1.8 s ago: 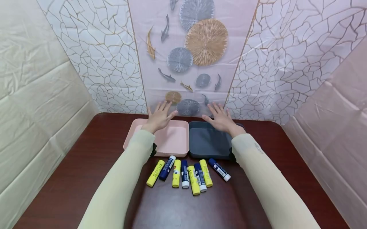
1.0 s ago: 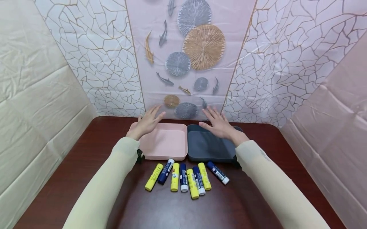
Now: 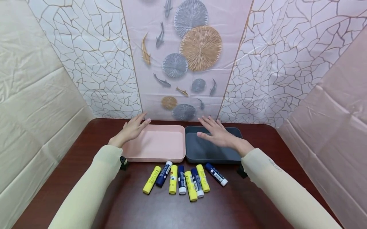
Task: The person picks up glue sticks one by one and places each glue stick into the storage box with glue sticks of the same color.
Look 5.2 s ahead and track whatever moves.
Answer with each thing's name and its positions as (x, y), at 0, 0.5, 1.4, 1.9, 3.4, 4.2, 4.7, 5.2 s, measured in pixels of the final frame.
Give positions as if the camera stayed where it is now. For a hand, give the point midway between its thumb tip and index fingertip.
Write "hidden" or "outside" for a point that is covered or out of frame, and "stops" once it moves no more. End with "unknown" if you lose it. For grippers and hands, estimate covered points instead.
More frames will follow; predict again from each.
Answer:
left hand: (152, 115) (146, 119) (137, 124) (134, 127) (132, 137) stops
right hand: (202, 126) (203, 131) (202, 141) (206, 149) (216, 165) (217, 170) stops

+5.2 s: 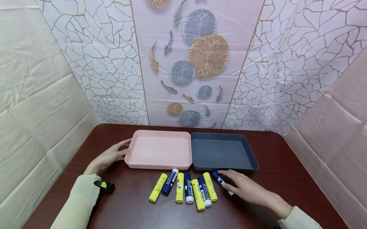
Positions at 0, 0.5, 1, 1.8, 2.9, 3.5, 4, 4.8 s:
blue glue stick: (222, 183) (221, 183) (223, 183) (225, 172) (224, 159) (224, 148) (223, 143) (219, 140)
right hand: (222, 178) (221, 178) (224, 180) (225, 170) (225, 158) (226, 146) (224, 141) (220, 138)

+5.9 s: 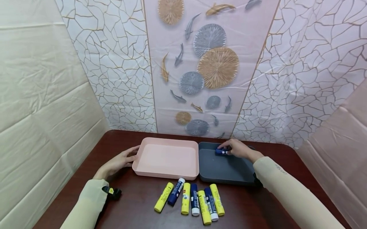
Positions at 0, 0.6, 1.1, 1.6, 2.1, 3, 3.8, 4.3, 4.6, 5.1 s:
right hand: (226, 150) (226, 149) (226, 146) (227, 143) (228, 145) (226, 152) (224, 162) (224, 171) (223, 178) (220, 187)

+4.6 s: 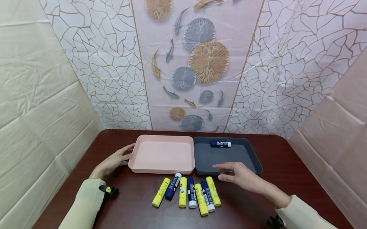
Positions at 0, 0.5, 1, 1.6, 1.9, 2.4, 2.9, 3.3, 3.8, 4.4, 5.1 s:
yellow glue stick: (213, 191) (213, 191) (213, 191) (214, 192) (219, 190) (222, 187) (222, 186) (221, 178) (217, 169) (211, 153) (206, 147)
right hand: (218, 171) (215, 180) (213, 186) (212, 188) (217, 189) (224, 186) (223, 184) (222, 176) (217, 166) (212, 151) (208, 146)

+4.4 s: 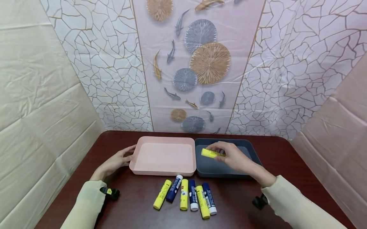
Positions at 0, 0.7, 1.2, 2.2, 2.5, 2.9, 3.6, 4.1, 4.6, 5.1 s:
yellow glue stick: (212, 155) (207, 148) (205, 147) (193, 141) (189, 141) (185, 139) (177, 138) (172, 137) (170, 140) (170, 144)
right hand: (214, 153) (209, 147) (206, 145) (194, 140) (190, 140) (187, 139) (179, 137) (174, 137) (172, 139) (173, 143)

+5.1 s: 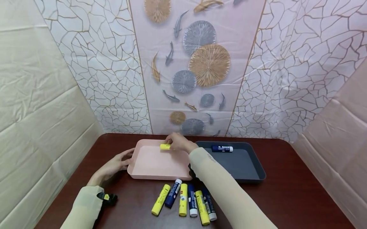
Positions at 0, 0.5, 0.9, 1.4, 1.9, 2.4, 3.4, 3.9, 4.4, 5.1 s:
right hand: (172, 146) (172, 148) (173, 146) (177, 141) (184, 135) (192, 135) (207, 143) (213, 149) (215, 159) (212, 181)

